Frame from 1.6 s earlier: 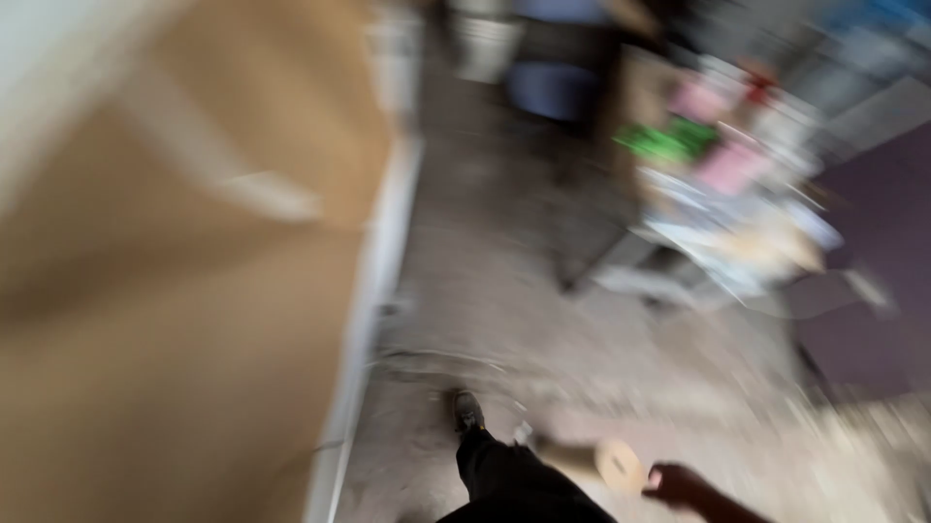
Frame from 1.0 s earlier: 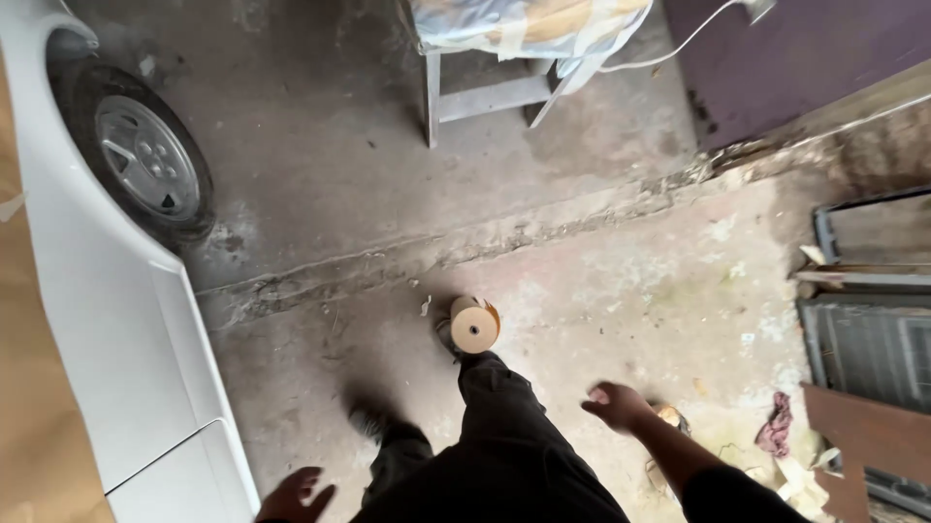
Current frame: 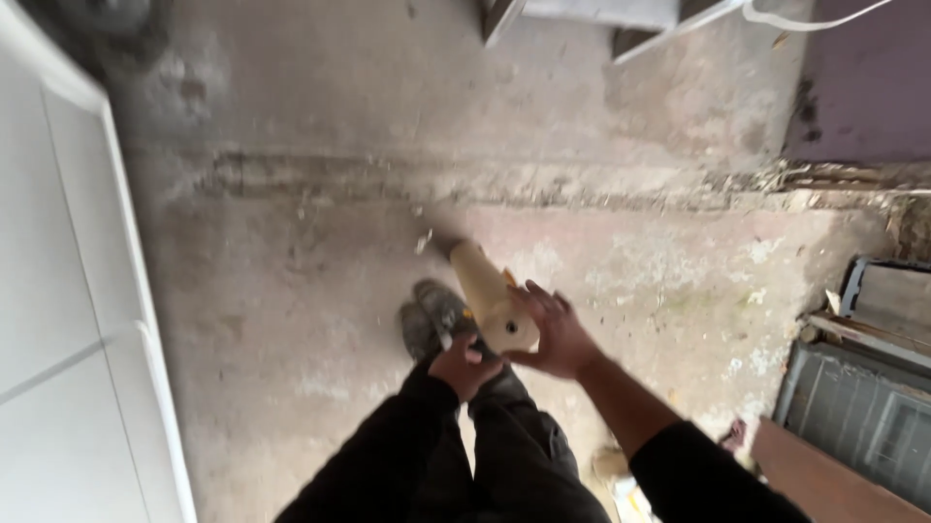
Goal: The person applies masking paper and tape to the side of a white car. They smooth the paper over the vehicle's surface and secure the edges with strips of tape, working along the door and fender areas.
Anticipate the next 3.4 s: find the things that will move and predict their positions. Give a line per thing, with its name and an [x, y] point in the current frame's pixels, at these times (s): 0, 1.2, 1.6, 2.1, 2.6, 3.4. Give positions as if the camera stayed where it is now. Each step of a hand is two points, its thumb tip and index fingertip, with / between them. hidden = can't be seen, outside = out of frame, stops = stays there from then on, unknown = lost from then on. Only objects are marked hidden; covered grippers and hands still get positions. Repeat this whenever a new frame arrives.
roll of brown masking paper: [492, 296] [439, 348] [433, 345] [395, 358] [408, 311] [490, 250]
torn sheet of brown masking paper: hidden hidden hidden [433, 307] [448, 298] [461, 281]
left hand: [499, 367]/[468, 336] [529, 385]/[502, 371] [434, 366]/[437, 360] [414, 345]/[414, 343] [413, 377]/[414, 375] [403, 382]/[400, 380]
right hand: [510, 352]/[519, 281] [530, 337]/[520, 352] [509, 333]/[521, 325] [494, 341]/[523, 288] [524, 319]/[512, 240] [564, 271]/[599, 218]

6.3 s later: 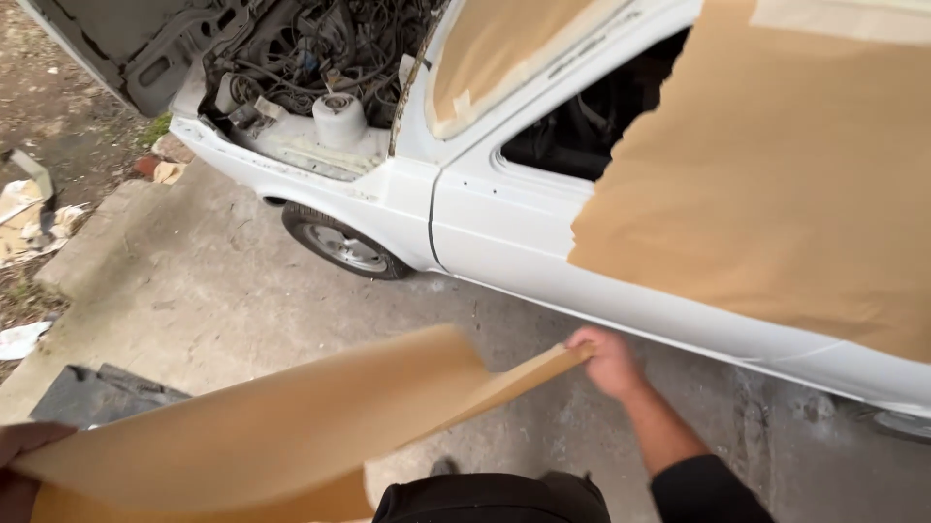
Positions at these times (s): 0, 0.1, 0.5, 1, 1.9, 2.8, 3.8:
torn sheet of brown masking paper: [291, 429] [298, 410] [473, 253] [492, 180] [456, 169] [458, 161] [464, 162]
right hand: [586, 357]/[578, 346] [610, 324]/[603, 312] [706, 137]/[704, 118] [646, 24]/[656, 21] [574, 33]/[582, 34] [591, 4]/[595, 12] [621, 20]/[629, 25]

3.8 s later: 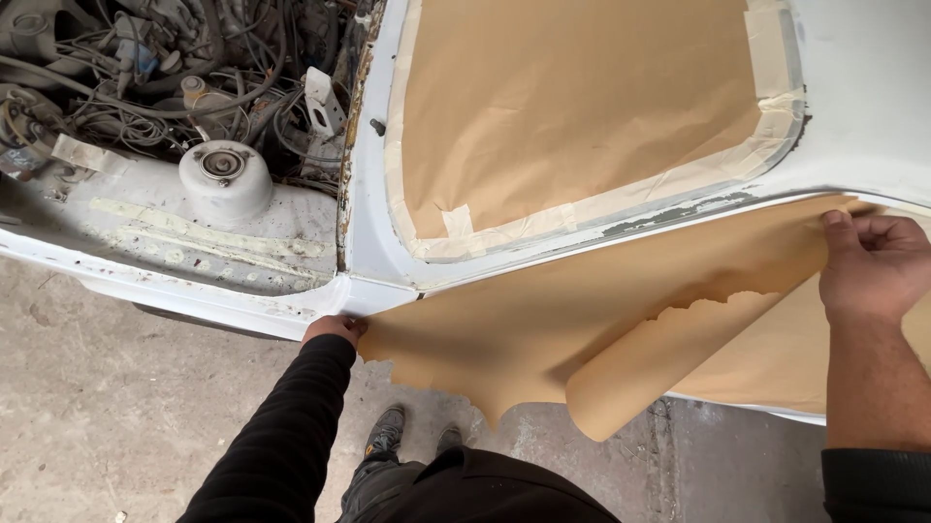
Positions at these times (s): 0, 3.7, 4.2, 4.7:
torn sheet of brown masking paper: [589, 312] [576, 346] [623, 366] [624, 344]
right hand: [836, 222]/[848, 233] [783, 287]/[785, 281] [848, 292]/[841, 284] [849, 273]/[827, 284]

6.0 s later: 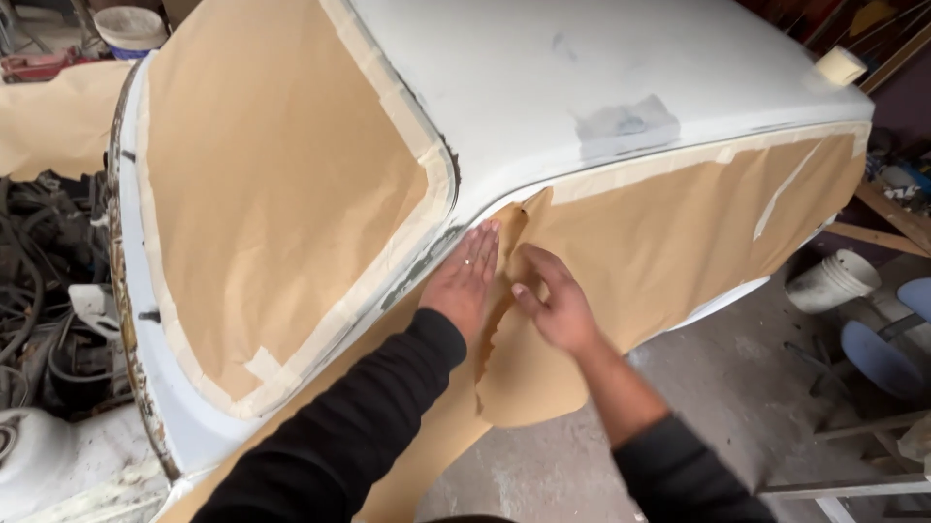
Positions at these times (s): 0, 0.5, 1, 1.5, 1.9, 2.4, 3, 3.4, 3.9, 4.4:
torn sheet of brown masking paper: [429, 414] [436, 415] [450, 393] [460, 389] [446, 371] [379, 360] [381, 349] [381, 367] [403, 363] [420, 366]
left hand: [479, 283]/[492, 233] [486, 281]/[494, 230] [478, 268]/[483, 223] [465, 269]/[473, 230] [482, 266]/[477, 237] [485, 263]/[481, 232] [485, 267]/[484, 232] [485, 280]/[481, 258] [281, 397]/[274, 396] [401, 332]/[388, 319]
right hand: [521, 289]/[530, 253] [515, 231]/[536, 215] [510, 224]/[514, 208] [505, 213]/[505, 197] [514, 235]/[504, 212] [513, 234]/[501, 213] [509, 234]/[498, 211] stops

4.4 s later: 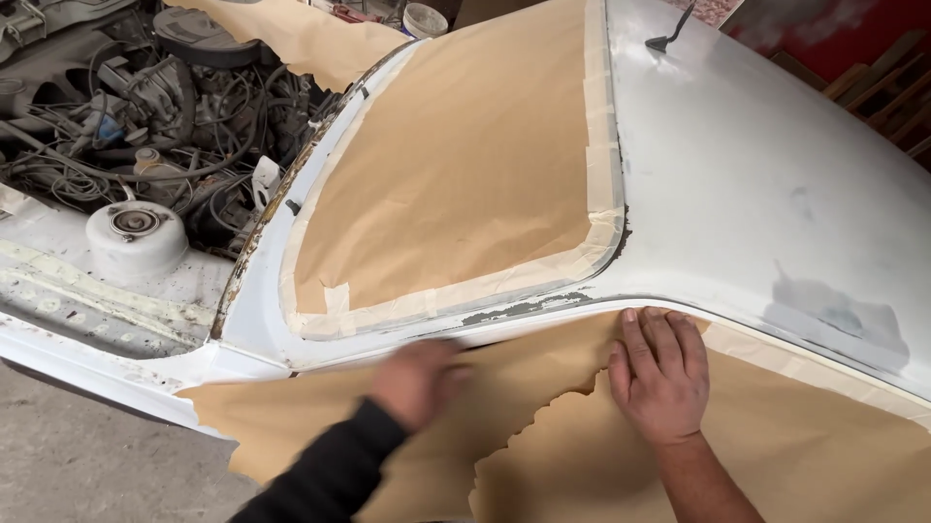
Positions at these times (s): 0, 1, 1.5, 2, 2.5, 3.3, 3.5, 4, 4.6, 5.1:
torn sheet of brown masking paper: [458, 421] [470, 457] [457, 424] [452, 429] [430, 435] [472, 439] [472, 433] [477, 431] [472, 432] [462, 439]
left hand: [461, 375]/[457, 355] [580, 319]/[555, 331] [396, 364]/[384, 360] [351, 377]/[339, 379] [288, 399]/[285, 399] [213, 400]/[209, 388] [293, 396]/[287, 377] [308, 381]/[302, 380] [283, 374]/[261, 383] [309, 395]/[303, 396]
right hand: [621, 342]/[628, 315] [614, 344]/[616, 313] [611, 339]/[608, 308] [600, 339]/[598, 307] [620, 349]/[604, 311] [638, 336]/[627, 318] [637, 340]/[630, 318] [634, 354]/[634, 328] [632, 355]/[635, 328] [626, 363]/[626, 331]

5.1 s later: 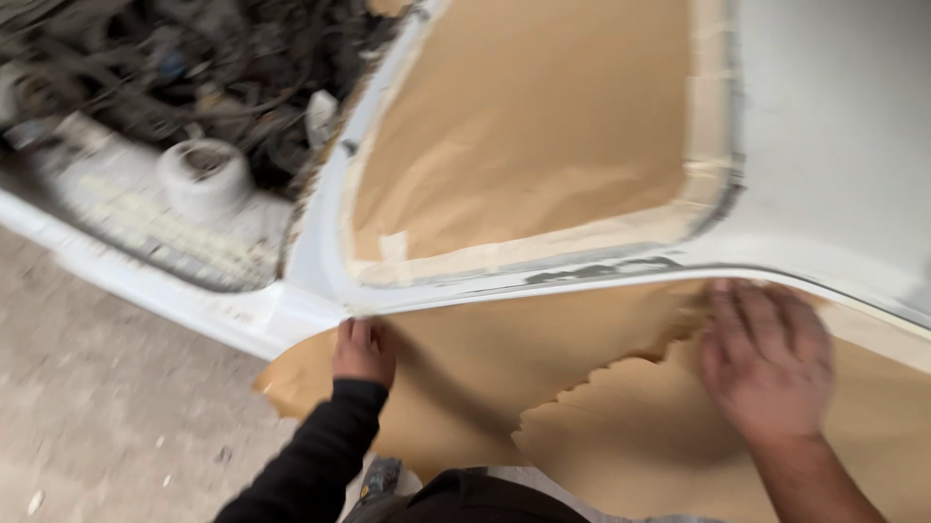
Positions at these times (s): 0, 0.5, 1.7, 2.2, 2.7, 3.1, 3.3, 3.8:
torn sheet of brown masking paper: [524, 385] [529, 383] [578, 317] [606, 344] [637, 375] [665, 402] [661, 418] [559, 390]
left hand: [383, 332]/[378, 332] [557, 389]/[553, 332] [610, 389]/[600, 329] unknown
right hand: [715, 319]/[718, 282] [714, 326]/[719, 285] [628, 365]/[625, 319] outside outside [813, 177]/[821, 163] [777, 236]/[780, 222] unknown

